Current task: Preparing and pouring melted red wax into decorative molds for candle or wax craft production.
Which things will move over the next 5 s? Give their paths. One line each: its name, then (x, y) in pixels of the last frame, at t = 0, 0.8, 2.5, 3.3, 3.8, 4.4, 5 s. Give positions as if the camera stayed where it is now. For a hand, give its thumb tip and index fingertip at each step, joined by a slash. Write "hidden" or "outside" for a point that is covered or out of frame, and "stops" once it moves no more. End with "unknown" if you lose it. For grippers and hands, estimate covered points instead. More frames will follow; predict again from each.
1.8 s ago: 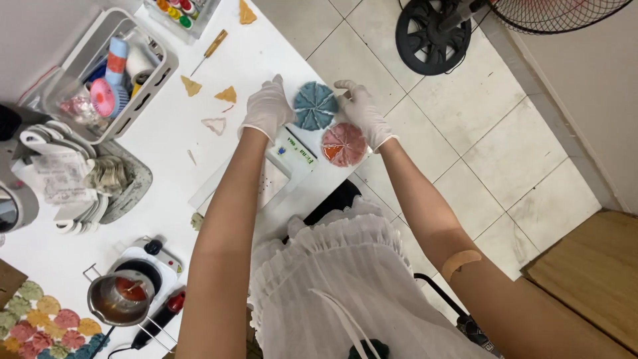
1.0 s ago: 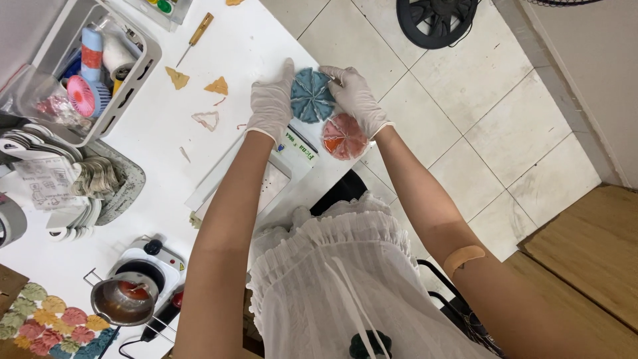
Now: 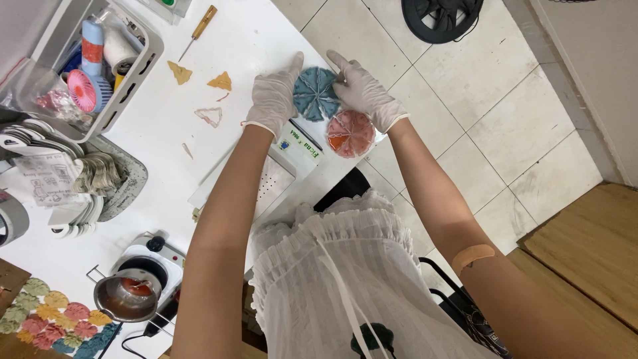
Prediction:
steel melting pot: (127, 295) (127, 295) (127, 295) (127, 295) (127, 295) (147, 276) (148, 274)
long gold spoon: hidden hidden outside outside outside (97, 349) (121, 317)
round blue segmented mold: (317, 94) (317, 91) (257, 111) stops
left hand: (293, 116)/(299, 52) (308, 127)/(287, 50) outside (240, 351)/(238, 354) (204, 320)/(193, 314) (200, 277)/(220, 262) (197, 281)/(220, 268)
right hand: (338, 88)/(327, 53) (327, 122)/(337, 51) (303, 80)/(312, 49) (173, 254)/(178, 235) (133, 263)/(136, 259) (175, 240)/(169, 233) (187, 242)/(182, 241)

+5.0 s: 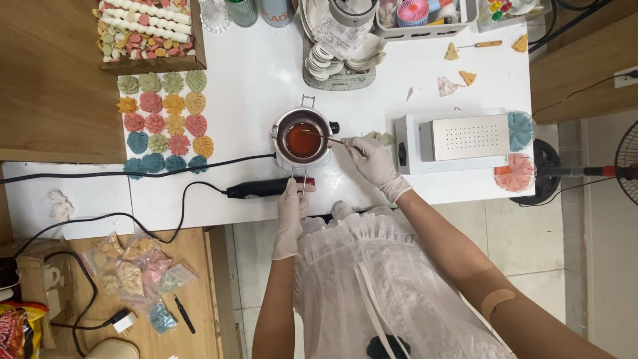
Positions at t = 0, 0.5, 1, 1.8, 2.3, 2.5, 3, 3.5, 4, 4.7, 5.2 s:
steel melting pot: (302, 137) (301, 136) (304, 137) (302, 137) (298, 137) (300, 137) (306, 138) (343, 151) stops
long gold spoon: (327, 139) (329, 141) (331, 140) (323, 146) (314, 146) (307, 135) (330, 128) (370, 147) stops
pink wedge-shaped mold: hidden hidden hidden hidden hidden hidden hidden hidden (521, 197) (519, 194) (513, 176)
left hand: (290, 180)/(312, 190) (287, 180)/(307, 191) (291, 180)/(311, 192) (292, 180)/(312, 194) (290, 181)/(310, 195) (292, 180)/(310, 195) (291, 180)/(308, 193) (261, 168)/(262, 172) (276, 194)/(261, 190) (309, 205)/(290, 198) (302, 187)/(309, 197)
right hand: (350, 149)/(347, 145) (346, 153)/(344, 150) (344, 145)/(343, 142) (336, 155)/(336, 149) (321, 137)/(322, 134) (321, 127)/(321, 126) (333, 123)/(338, 117) (505, 193)/(503, 185) (525, 191)/(531, 191) (524, 188)/(530, 190) (529, 172)/(524, 176)

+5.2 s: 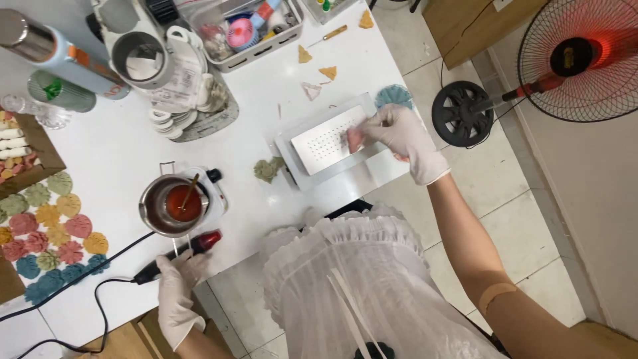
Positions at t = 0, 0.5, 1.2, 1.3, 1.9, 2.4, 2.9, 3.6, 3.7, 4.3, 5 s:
steel melting pot: (172, 205) (171, 195) (280, 147) (291, 148) (287, 145) (293, 140) (295, 140) (288, 139) stops
long gold spoon: (188, 192) (188, 192) (309, 140) (315, 148) (322, 152) (325, 157) (326, 152) (337, 152) (337, 151) (341, 153) (333, 150)
pink wedge-shaped mold: (354, 140) (316, 139) hidden hidden hidden hidden hidden (319, 149) stops
left hand: (156, 254)/(190, 250) (173, 227)/(207, 236) (277, 200)/(283, 216) (283, 201)/(289, 215) (287, 201)/(292, 202) (289, 195)/(292, 199) (289, 194)/(293, 198) (285, 190)/(290, 197) (283, 189)/(289, 196) (280, 186)/(285, 192) (283, 186)/(287, 191)
right hand: (366, 129)/(367, 133) (327, 132)/(330, 127) (330, 148)/(331, 131) (336, 147)/(333, 139) (356, 162)/(343, 160) (357, 161)/(344, 161) (367, 155)/(354, 157) (378, 154)/(363, 155) (379, 154)/(364, 155) (377, 161)/(364, 160) (372, 158)/(360, 156)

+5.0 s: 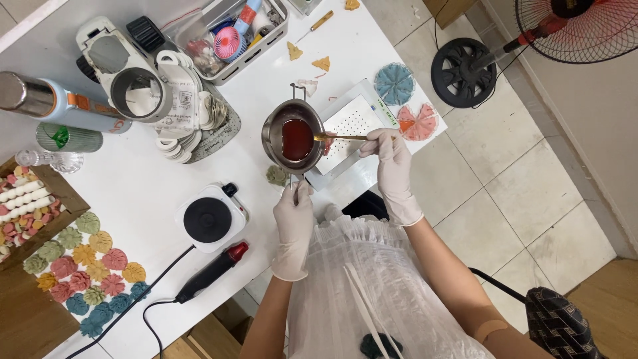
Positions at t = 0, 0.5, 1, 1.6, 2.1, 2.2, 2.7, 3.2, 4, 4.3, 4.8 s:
long gold spoon: (344, 138) (334, 140) (331, 143) (352, 140) (352, 139) (350, 141) (351, 137) (336, 140) (353, 138) (355, 138) (345, 146)
right hand: (386, 136)/(372, 138) (368, 133)/(355, 137) (371, 132)/(358, 138) (395, 132)/(380, 137) (389, 140)/(377, 143) (383, 143)/(374, 148) (387, 139)/(375, 142) (367, 133)/(354, 137) (395, 133)/(380, 137) (394, 135)/(380, 139) (364, 156)/(359, 158)

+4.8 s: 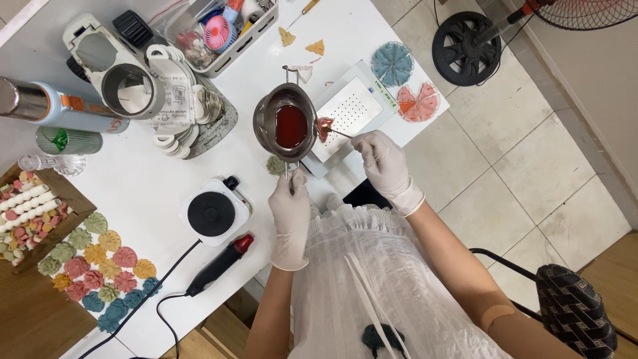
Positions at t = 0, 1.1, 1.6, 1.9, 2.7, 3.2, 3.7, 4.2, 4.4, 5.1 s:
long gold spoon: (341, 134) (332, 130) (348, 128) (352, 126) (350, 124) (333, 124) (336, 124) (350, 126) stops
right hand: (361, 143)/(356, 145) (372, 118)/(357, 124) (391, 117)/(377, 124) (394, 119)/(381, 124) (383, 125)/(373, 129) (364, 115)/(353, 120) (376, 112)/(362, 119) (393, 116)/(379, 122) (392, 118)/(379, 124) (378, 124)/(369, 128)

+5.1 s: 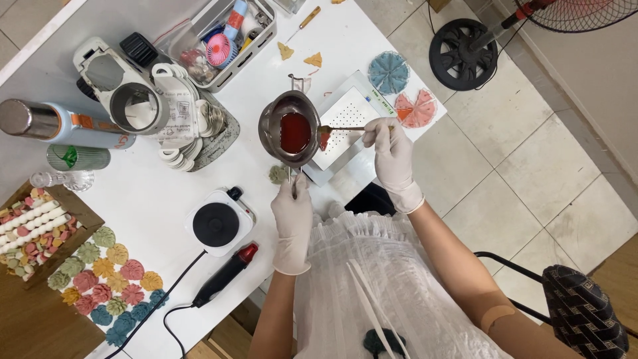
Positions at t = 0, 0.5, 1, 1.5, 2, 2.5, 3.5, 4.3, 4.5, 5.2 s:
long gold spoon: (346, 129) (334, 133) (339, 131) (351, 130) (343, 135) (344, 126) (330, 132) (352, 129) (348, 131) (340, 124)
right hand: (376, 128)/(367, 132) (363, 122)/(351, 129) (378, 120)/(364, 127) (392, 122)/(378, 127) (372, 136)/(365, 141) (382, 122)/(370, 126) (369, 120)/(355, 126) (390, 122)/(377, 127) (382, 131)/(372, 136) (379, 120)/(367, 124)

